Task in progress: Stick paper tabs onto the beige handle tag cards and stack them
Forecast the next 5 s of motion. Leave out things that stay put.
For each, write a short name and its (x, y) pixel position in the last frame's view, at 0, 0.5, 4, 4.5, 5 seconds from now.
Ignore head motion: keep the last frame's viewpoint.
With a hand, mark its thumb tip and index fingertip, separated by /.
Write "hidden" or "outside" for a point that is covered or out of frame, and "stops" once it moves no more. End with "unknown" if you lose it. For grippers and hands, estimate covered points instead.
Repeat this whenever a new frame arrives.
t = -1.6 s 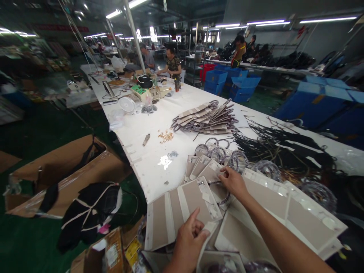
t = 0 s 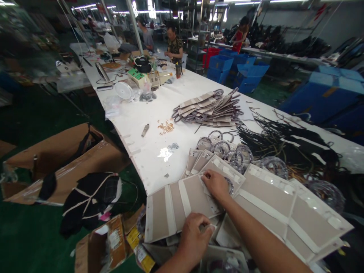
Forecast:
strip of cream paper tabs: (210, 229) (210, 230) hidden hidden (164, 199)

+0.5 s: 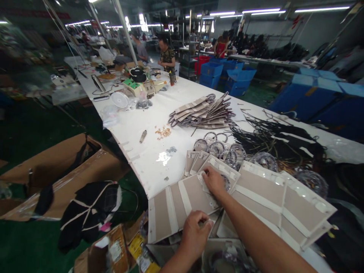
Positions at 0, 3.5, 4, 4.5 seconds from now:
strip of cream paper tabs: (209, 224) hidden hidden (165, 200)

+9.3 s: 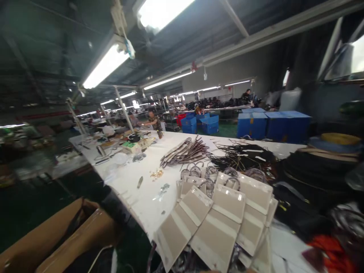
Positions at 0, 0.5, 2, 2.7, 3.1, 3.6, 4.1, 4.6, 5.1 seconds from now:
strip of cream paper tabs: hidden hidden (195, 222) (194, 217) (194, 227) (191, 230) (185, 226) (196, 225) (194, 212)

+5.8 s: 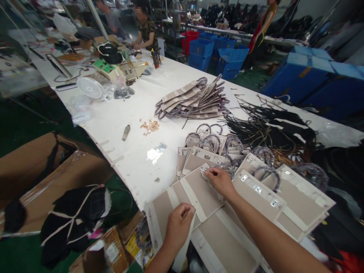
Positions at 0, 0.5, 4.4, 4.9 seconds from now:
strip of cream paper tabs: (187, 239) (190, 225) hidden hidden
left hand: (194, 208)/(195, 213) (192, 219)/(191, 207) unknown
right hand: (208, 172)/(206, 176) (207, 167)/(208, 165) (283, 209)/(283, 199) (284, 198)/(282, 197)

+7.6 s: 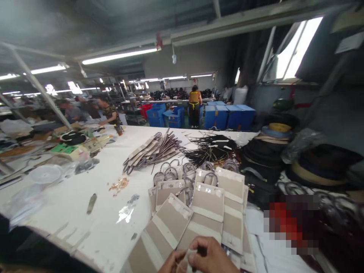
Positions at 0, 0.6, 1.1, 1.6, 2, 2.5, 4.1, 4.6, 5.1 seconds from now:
strip of cream paper tabs: (188, 261) hidden hidden (204, 251) (208, 256) (209, 265) hidden hidden (214, 263)
beige handle tag card: (204, 220) (204, 220) (204, 220) (204, 220) (204, 220) (208, 229) (204, 225) (208, 229) (221, 241)
right hand: (189, 261)/(190, 258) outside (242, 242)/(242, 248) (209, 186)/(210, 190) (212, 185)/(210, 183) (217, 212)/(213, 209) (203, 183)/(202, 183) (213, 195)/(211, 186) (222, 210)/(218, 204)

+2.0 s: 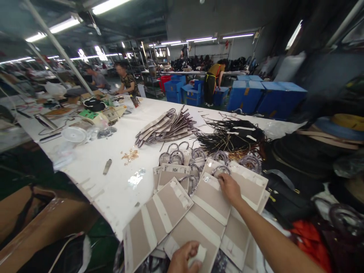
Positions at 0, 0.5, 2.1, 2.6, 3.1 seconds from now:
strip of cream paper tabs: (199, 256) outside hidden hidden outside
beige handle tag card: (203, 220) (205, 229) (201, 221) (205, 226) (217, 255)
left hand: (195, 268)/(199, 246) outside unknown
right hand: (220, 180)/(218, 178) (220, 225)/(216, 218) (209, 176)/(209, 175) (218, 193)/(219, 182) (228, 224)/(224, 212)

